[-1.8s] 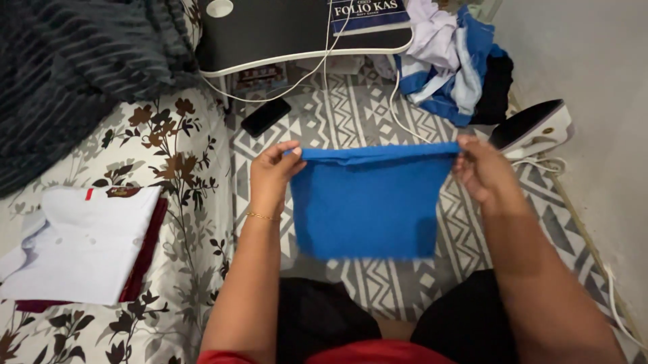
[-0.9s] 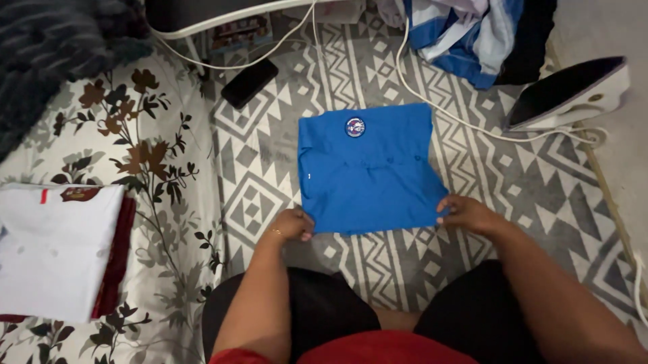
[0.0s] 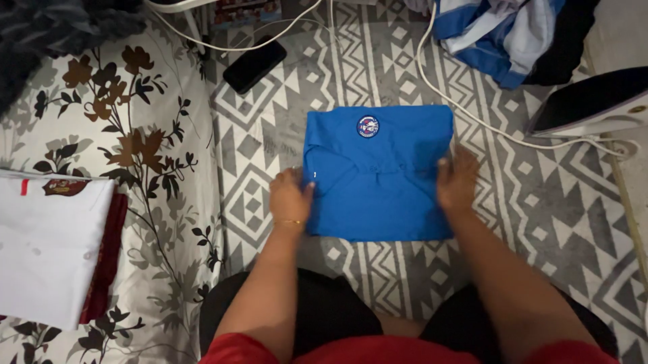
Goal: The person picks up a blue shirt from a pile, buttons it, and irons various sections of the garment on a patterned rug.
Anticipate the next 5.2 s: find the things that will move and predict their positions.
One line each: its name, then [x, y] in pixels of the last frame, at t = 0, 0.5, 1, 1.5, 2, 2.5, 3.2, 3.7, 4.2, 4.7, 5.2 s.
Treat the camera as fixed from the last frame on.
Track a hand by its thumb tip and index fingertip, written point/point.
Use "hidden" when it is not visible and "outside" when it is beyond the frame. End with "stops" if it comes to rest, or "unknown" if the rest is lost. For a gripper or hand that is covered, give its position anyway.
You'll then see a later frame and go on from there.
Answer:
white and purple electric iron: [595, 105] [595, 105] [595, 105] [595, 105] [595, 105] [590, 123] [377, 229] [432, 219] [387, 195] [396, 203] [432, 196]
left hand: [312, 188]/[295, 177] [340, 155]/[327, 144] [321, 153]/[320, 146] [366, 134]/[335, 108] [318, 126]/[303, 111] [304, 220]/[287, 221] [301, 233]/[298, 226] [301, 235]/[299, 226] [303, 233]/[298, 229] [310, 226]/[301, 228] [307, 225]/[301, 217]
right hand: [436, 161]/[448, 145] [431, 156]/[441, 152] [435, 133]/[454, 118] [426, 121]/[444, 100] [600, 140]/[602, 138] [589, 140]/[590, 139] [358, 247]/[366, 235] [404, 233]/[422, 218] [363, 208]/[378, 192] [377, 216]/[389, 201] [416, 205]/[427, 184]

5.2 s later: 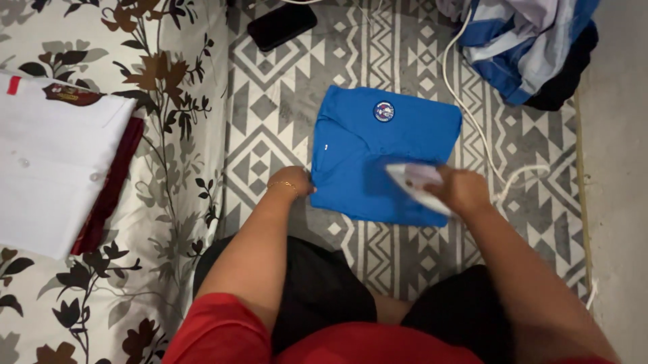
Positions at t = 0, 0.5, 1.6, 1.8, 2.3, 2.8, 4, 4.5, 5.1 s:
white and purple electric iron: [430, 187] [441, 187] [402, 186] [374, 200] [328, 210] [327, 208] [382, 176] [431, 203] [436, 199]
left hand: [313, 193]/[305, 185] [312, 192]/[304, 189] [307, 188]/[300, 186] [285, 165]/[285, 163] [271, 147]/[269, 144] [257, 136]/[251, 131] [316, 187]/[303, 188] stops
right hand: [426, 188]/[438, 171] [433, 186]/[452, 174] [393, 182]/[412, 172] [369, 207]/[381, 191] [319, 224]/[333, 206] [319, 220]/[339, 205] [369, 177]/[388, 158] [427, 208]/[441, 194] [431, 196]/[447, 185]

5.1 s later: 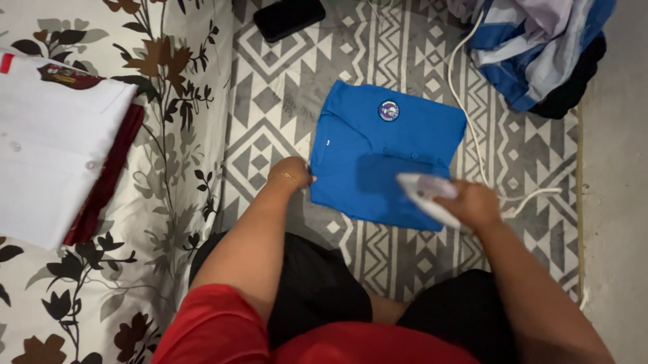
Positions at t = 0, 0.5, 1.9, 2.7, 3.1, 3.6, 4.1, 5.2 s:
blue buttoned shirt with badge: [386, 156] [385, 153] [384, 155] [390, 155] [387, 155] [385, 158] [388, 157] [399, 156]
white and purple electric iron: [439, 199] [359, 159] [457, 199] [388, 199] [399, 213] [419, 219] [381, 187] [586, 170]
left hand: [314, 181]/[302, 181] [312, 181]/[302, 185] [306, 182]/[302, 180] [309, 183]/[305, 182] [307, 184]/[304, 179] [308, 183]/[304, 177] [306, 182]/[302, 175] [329, 176]/[315, 177]
right hand: [434, 196]/[450, 186] [344, 151]/[367, 149] [446, 193]/[470, 189] [386, 207]/[392, 193] [392, 225]/[405, 209] [411, 229]/[428, 214] [371, 190]/[388, 180] [580, 195]/[599, 173]

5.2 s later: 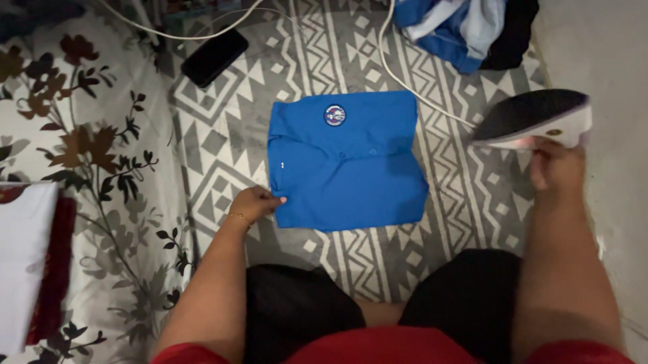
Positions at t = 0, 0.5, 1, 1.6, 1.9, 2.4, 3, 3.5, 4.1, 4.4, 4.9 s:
blue buttoned shirt with badge: [347, 161] [348, 161] [345, 167] [346, 221] [343, 213] [342, 210] [338, 210] [329, 212] [302, 211] [310, 209] [307, 209]
white and purple electric iron: [535, 121] [526, 130] [523, 135] [523, 135] [523, 135] [523, 135] [522, 138] [367, 177] [338, 173] [319, 177] [362, 177]
left hand: [284, 201]/[274, 205] [284, 208]/[270, 191] [284, 209]/[269, 183] [287, 216]/[274, 208] [334, 194]/[321, 198] [330, 197]/[316, 198] [321, 207]/[317, 201] [316, 198]/[310, 199] [260, 169]/[249, 165] [264, 170]/[254, 172] [265, 163]/[256, 169]
right hand: [539, 146]/[551, 119] [516, 151]/[539, 138] [406, 202]/[419, 198] [418, 236]/[433, 232] [385, 206]/[384, 196] [416, 189]/[418, 191] [519, 155]/[530, 143] [372, 187]/[382, 171] [339, 182]/[355, 168] [321, 183]/[337, 168] [365, 183]/[383, 169]

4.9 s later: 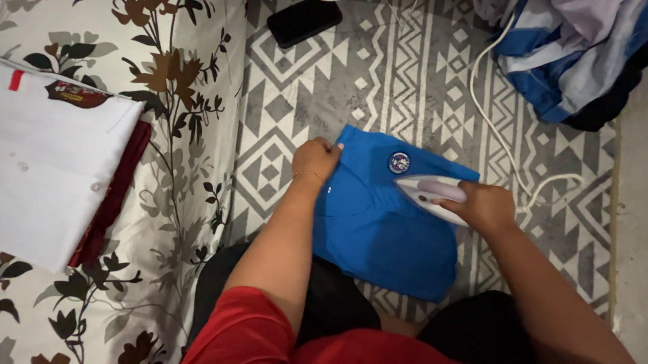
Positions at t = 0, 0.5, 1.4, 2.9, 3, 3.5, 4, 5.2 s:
white and purple electric iron: [442, 198] [408, 159] [434, 165] [350, 146] [348, 158] [340, 149] [410, 153] [464, 207]
left hand: [341, 148]/[328, 151] [339, 152]/[329, 151] [336, 149]/[329, 149] [280, 122]/[271, 112] [273, 119]/[264, 110] [267, 117]/[257, 110] [340, 147]/[325, 142] [340, 151]/[336, 152]
right hand: [437, 203]/[459, 196] [401, 156]/[425, 150] [433, 164]/[454, 160] [343, 147]/[363, 136] [343, 157]/[361, 145] [335, 154]/[358, 142] [402, 145]/[426, 145] [462, 210]/[479, 198]

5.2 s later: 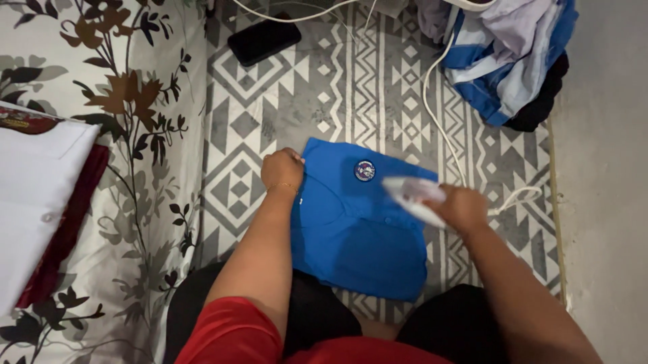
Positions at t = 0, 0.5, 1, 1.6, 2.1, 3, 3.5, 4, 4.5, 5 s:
blue buttoned shirt with badge: [360, 218] [362, 217] [360, 220] [358, 218] [362, 218] [367, 218] [367, 218] [366, 217] [529, 130] [394, 180]
white and purple electric iron: [422, 200] [421, 201] [406, 191] [378, 168] [478, 204] [527, 156] [525, 154] [623, 173] stops
right hand: [422, 203]/[436, 191] [420, 211]/[435, 196] [407, 189]/[432, 189] [375, 163]/[399, 164] [461, 193]/[485, 199] [529, 163]/[520, 159] [479, 192]/[473, 195] [424, 178]/[435, 176] [565, 159]/[582, 147] [439, 253]/[434, 243]

